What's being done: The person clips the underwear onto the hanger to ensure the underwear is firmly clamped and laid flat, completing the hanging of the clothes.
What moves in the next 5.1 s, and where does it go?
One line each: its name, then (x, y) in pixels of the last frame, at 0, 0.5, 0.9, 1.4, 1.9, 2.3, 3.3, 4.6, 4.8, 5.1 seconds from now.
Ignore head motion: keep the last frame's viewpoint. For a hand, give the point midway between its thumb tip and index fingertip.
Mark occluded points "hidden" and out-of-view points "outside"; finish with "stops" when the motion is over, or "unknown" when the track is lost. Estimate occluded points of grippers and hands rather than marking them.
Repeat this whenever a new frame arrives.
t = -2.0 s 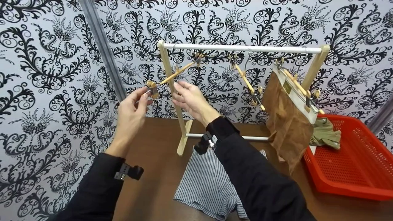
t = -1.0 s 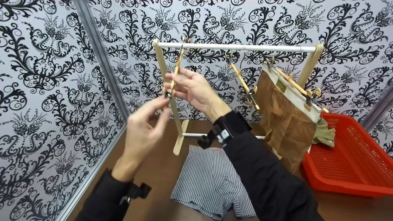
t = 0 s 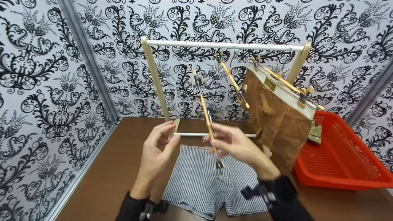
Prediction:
wooden clip hanger: (208, 122) (234, 144) (231, 159) (228, 163) (228, 165) (228, 163) (220, 144) stops
left hand: (179, 133) (194, 135) (190, 136) (191, 141) (199, 151) (199, 150) (187, 139) stops
right hand: (210, 134) (235, 155) (238, 166) (236, 171) (237, 173) (237, 170) (255, 152) (260, 149) stops

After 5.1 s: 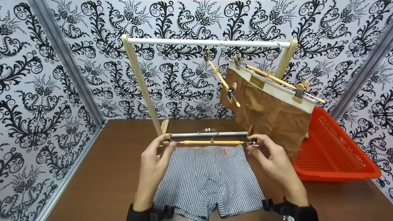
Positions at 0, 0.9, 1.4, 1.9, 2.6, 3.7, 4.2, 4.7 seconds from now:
left hand: (174, 142) (170, 139) (173, 143) (175, 147) (178, 144) (183, 149) (182, 148) (179, 151)
right hand: (250, 146) (247, 143) (247, 143) (246, 147) (241, 142) (238, 147) stops

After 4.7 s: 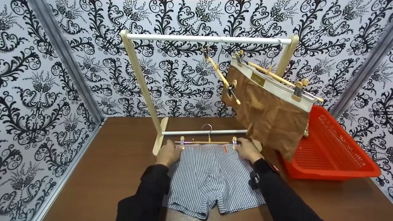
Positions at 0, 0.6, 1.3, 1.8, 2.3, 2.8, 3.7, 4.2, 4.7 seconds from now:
left hand: (178, 149) (176, 148) (182, 152) (183, 152) (182, 151) (185, 151) (184, 153) stops
right hand: (238, 145) (238, 144) (234, 138) (189, 140) (187, 143) (185, 141) (182, 143) (182, 140) (183, 139)

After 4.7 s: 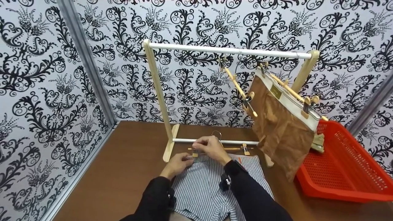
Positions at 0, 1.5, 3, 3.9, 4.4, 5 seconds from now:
striped boxer shorts: (216, 187) (216, 186) (222, 187) (225, 186) (229, 186) (229, 187)
left hand: (194, 163) (192, 160) (191, 150) (239, 155) (246, 156) (247, 152)
right hand: (194, 147) (193, 149) (230, 154) (252, 162) (253, 163) (259, 162)

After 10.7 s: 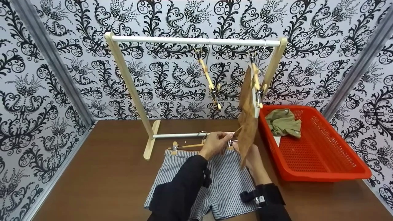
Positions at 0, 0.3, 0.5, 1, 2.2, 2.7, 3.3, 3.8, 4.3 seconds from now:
wooden clip hanger: (201, 145) (201, 146) (200, 147) (203, 147) (203, 148) (203, 146) (188, 137) (182, 149) (179, 153)
striped boxer shorts: hidden hidden (209, 183) (206, 183) (206, 181) (208, 180) (196, 175) (186, 181) (183, 184)
left hand: (233, 139) (231, 139) (227, 138) (210, 138) (201, 149) (198, 148) (183, 139) (176, 145) (179, 150)

